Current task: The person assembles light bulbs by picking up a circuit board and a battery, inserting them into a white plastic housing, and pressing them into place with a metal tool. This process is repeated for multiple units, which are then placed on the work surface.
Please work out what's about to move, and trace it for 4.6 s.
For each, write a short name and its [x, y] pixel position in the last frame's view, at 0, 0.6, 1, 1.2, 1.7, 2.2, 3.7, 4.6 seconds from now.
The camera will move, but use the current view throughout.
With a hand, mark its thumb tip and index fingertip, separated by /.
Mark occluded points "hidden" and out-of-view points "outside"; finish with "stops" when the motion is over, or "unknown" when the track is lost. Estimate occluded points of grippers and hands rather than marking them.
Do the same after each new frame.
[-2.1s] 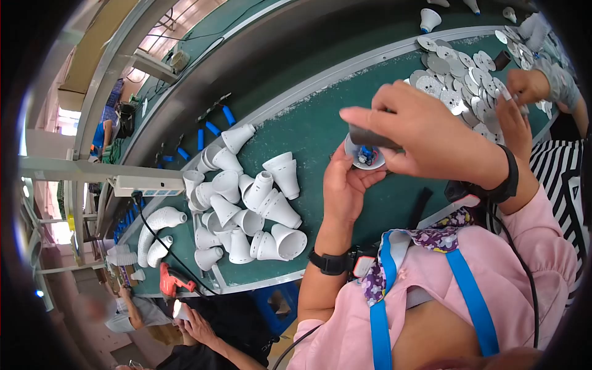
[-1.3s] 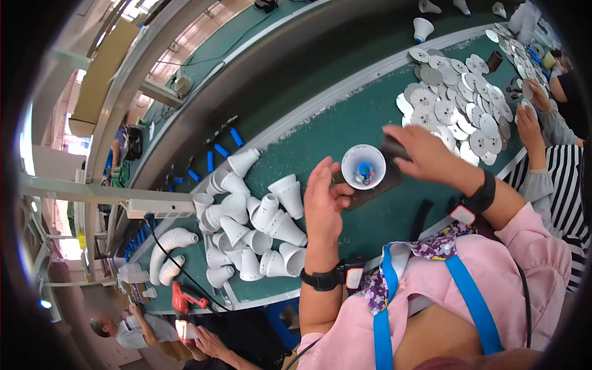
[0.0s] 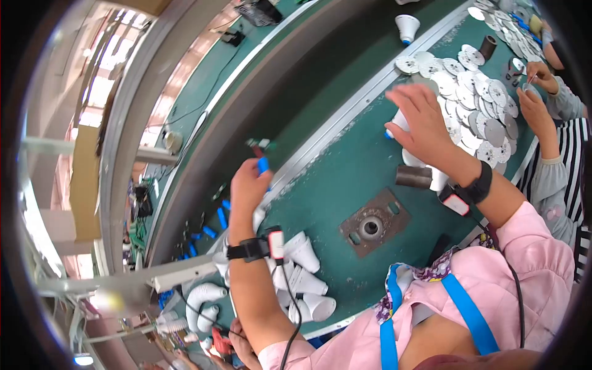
white plastic bulb housing: [401, 123] [320, 201] stops
white plastic bulb housing: [320, 307] [320, 307] [320, 307] [317, 306] [354, 280] [362, 261] [377, 279] [380, 278]
blue battery with circuit board: [389, 134] [341, 195] stops
blue battery with circuit board: [263, 166] [385, 306] [364, 321] [352, 317] [382, 303] [410, 288] [401, 308] [397, 312]
left hand: [267, 174]/[259, 164] [355, 280]/[361, 269] [363, 308]/[357, 306] [320, 317]/[304, 317] [371, 291]/[365, 289] [361, 281]/[348, 271] [374, 297]/[358, 287] [376, 298]/[359, 285]
right hand: [392, 124]/[394, 92] [371, 272]/[355, 273] [382, 303]/[383, 298] [371, 291]/[371, 290] [371, 284]/[374, 279] [374, 271]/[376, 268] [382, 285]/[383, 288] [382, 285]/[382, 290]

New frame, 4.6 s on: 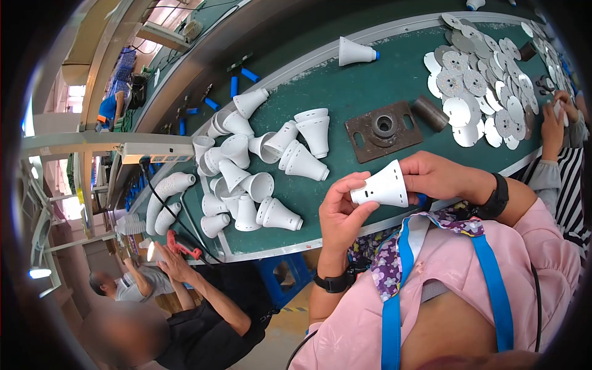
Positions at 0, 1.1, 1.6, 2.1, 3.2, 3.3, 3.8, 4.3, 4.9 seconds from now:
white plastic bulb housing: [383, 186] [383, 187] [385, 192] [357, 183] [387, 187] [386, 186] [386, 188] [386, 189] [374, 173]
blue battery with circuit board: [421, 199] [421, 202] [404, 193] [387, 184] [423, 200] [424, 200] [423, 201] [423, 202] [410, 182]
left hand: [376, 204]/[361, 180] [377, 207]/[361, 184] [378, 211]/[364, 187] [349, 200]/[331, 181] [380, 207]/[365, 183] [379, 208]/[364, 183] unknown
right hand: [392, 181]/[387, 194] [391, 185]/[385, 194] [396, 189]/[391, 198] [396, 179]/[391, 189] [391, 184]/[386, 193] [393, 183]/[387, 191] [395, 188]/[388, 196] [397, 187]/[385, 194] [391, 191]/[376, 180]

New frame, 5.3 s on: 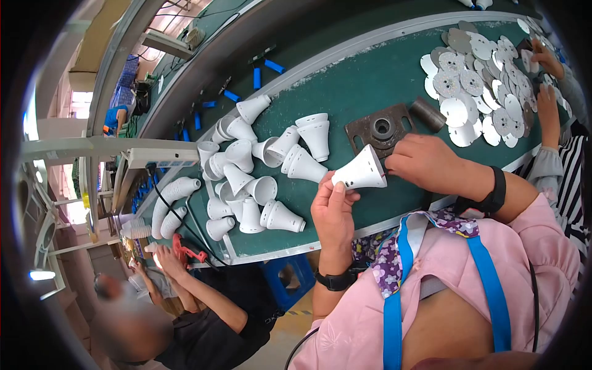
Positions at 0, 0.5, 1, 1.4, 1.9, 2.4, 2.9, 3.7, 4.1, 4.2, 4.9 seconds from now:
dark metal cylinder tool: [427, 114] [427, 114] hidden hidden hidden hidden [418, 112] [392, 105] [383, 98] [380, 111] [420, 103]
white plastic bulb housing: [362, 170] [361, 164] [375, 140] [384, 123] [371, 130] [374, 126] [382, 119] stops
blue battery with circuit board: [397, 169] [382, 152] [390, 138] [385, 123] [384, 123] [383, 123] [382, 123] [381, 127] [380, 126] [379, 131] [383, 126]
blue battery with circuit board: [257, 79] [257, 79] [257, 79] [257, 79] [257, 79] [257, 79] [257, 79] [257, 79] [257, 79] [257, 79] [278, 56]
left hand: [338, 183]/[340, 170] [335, 180]/[337, 164] [357, 156]/[360, 148] [387, 138]/[375, 113] [386, 143]/[374, 120] [375, 119]/[376, 109] [376, 120]/[374, 107] [363, 123]/[372, 104] [361, 125]/[373, 107] [362, 124]/[373, 106] [281, 54]/[278, 55]
right hand: [400, 176]/[399, 165] [402, 174]/[396, 167] [399, 147]/[394, 137] [399, 121]/[390, 109] [393, 127]/[380, 113] [394, 126]/[379, 112] [428, 122]/[419, 94] [401, 117]/[377, 85] [397, 118]/[367, 87] [398, 120]/[368, 92] [417, 113]/[413, 79]

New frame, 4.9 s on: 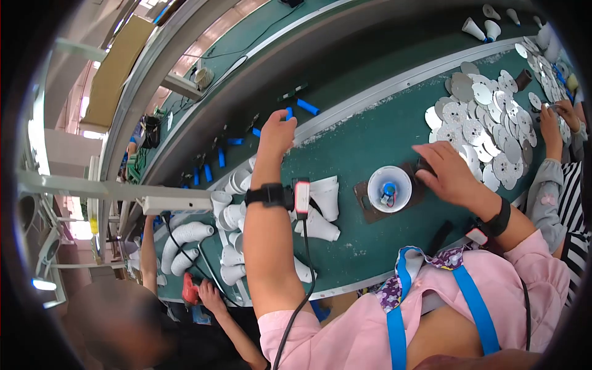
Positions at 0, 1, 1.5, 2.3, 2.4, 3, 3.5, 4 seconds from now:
white plastic bulb housing: [389, 189] [453, 120] [375, 167] stops
white plastic bulb housing: [320, 227] [320, 227] [320, 227] [316, 252] [318, 256] [372, 249] [377, 250] [373, 247]
white plastic bulb housing: hidden hidden [302, 228] [324, 227] [325, 228] [393, 257] stops
blue battery with circuit board: [388, 191] [437, 134] [398, 160] stops
blue battery with circuit board: [289, 114] [385, 171] [395, 256] [414, 252] [413, 252] [406, 264] stops
left hand: [292, 114]/[288, 112] [374, 175]/[374, 162] [360, 243]/[363, 238] [302, 260]/[304, 244] [305, 267]/[303, 251] [367, 261]/[354, 244] [372, 263]/[360, 245] [360, 261]/[348, 240]
right hand: [420, 177]/[418, 145] [415, 146]/[409, 149] [381, 236]/[377, 236] [387, 230]/[385, 232] [385, 232]/[383, 234] [375, 248]/[371, 252] [382, 245]/[380, 255] [384, 251]/[379, 250]

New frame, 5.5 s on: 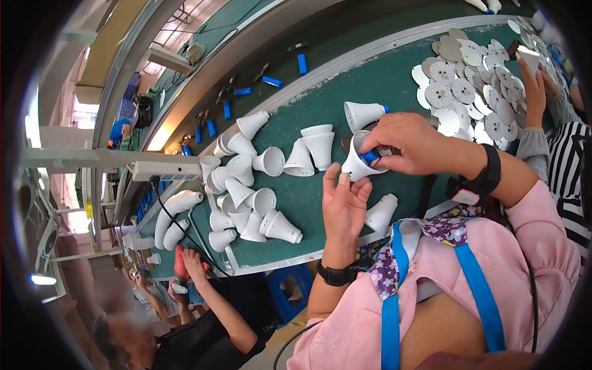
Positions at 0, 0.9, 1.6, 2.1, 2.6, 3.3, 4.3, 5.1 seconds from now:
dark metal cylinder tool: hidden hidden hidden [413, 123] [394, 128] [376, 121] [407, 119] [424, 126]
white plastic bulb housing: [362, 158] [366, 136] [364, 131] [373, 130] [370, 131] [370, 138] [376, 129] [438, 57]
blue battery with circuit board: [370, 157] [368, 142] [371, 138] [373, 135] [370, 135] [370, 139] [410, 85] [410, 85]
blue battery with circuit board: [302, 64] [302, 64] [302, 64] [302, 64] [302, 64] [302, 64] [302, 64] [353, 45]
left hand: [338, 175]/[345, 166] [378, 149]/[370, 137] [369, 132]/[375, 123] [369, 133]/[373, 126] [371, 134]/[371, 119] [349, 130]/[370, 118] [324, 64]/[313, 65] [345, 69]/[341, 55]
right hand: [377, 162]/[374, 150] [387, 140]/[384, 132] [384, 138]/[385, 135] [426, 135]/[415, 108] [407, 134]/[373, 110] [389, 131]/[357, 106] [405, 125]/[396, 90] [415, 66]/[410, 68]

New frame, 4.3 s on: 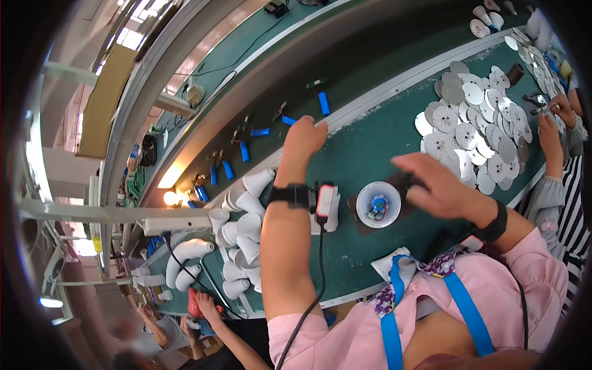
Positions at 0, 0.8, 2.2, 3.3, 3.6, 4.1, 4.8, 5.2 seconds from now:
dark metal cylinder tool: [409, 180] [426, 184] stops
white plastic bulb housing: [378, 204] [442, 118] [431, 139] stops
white plastic bulb housing: [388, 264] [388, 264] [331, 244] [387, 248] [388, 247] [382, 245] [368, 230] [368, 228]
blue battery with circuit board: [324, 103] [352, 123] [380, 263] [422, 269] [423, 269] [421, 267] [399, 251] [385, 242]
left hand: [326, 123]/[314, 122] [348, 140]/[343, 123] [317, 258]/[329, 242] [375, 267]/[362, 247] [375, 266]/[362, 248] [366, 263]/[355, 245] [345, 249]/[346, 239] [350, 249]/[354, 240]
right hand: [407, 198]/[399, 162] [419, 135]/[413, 131] [397, 257]/[395, 255] [395, 252]/[392, 258] [396, 250]/[391, 257] [394, 257]/[387, 255] [405, 230]/[400, 224] [391, 247]/[387, 241]

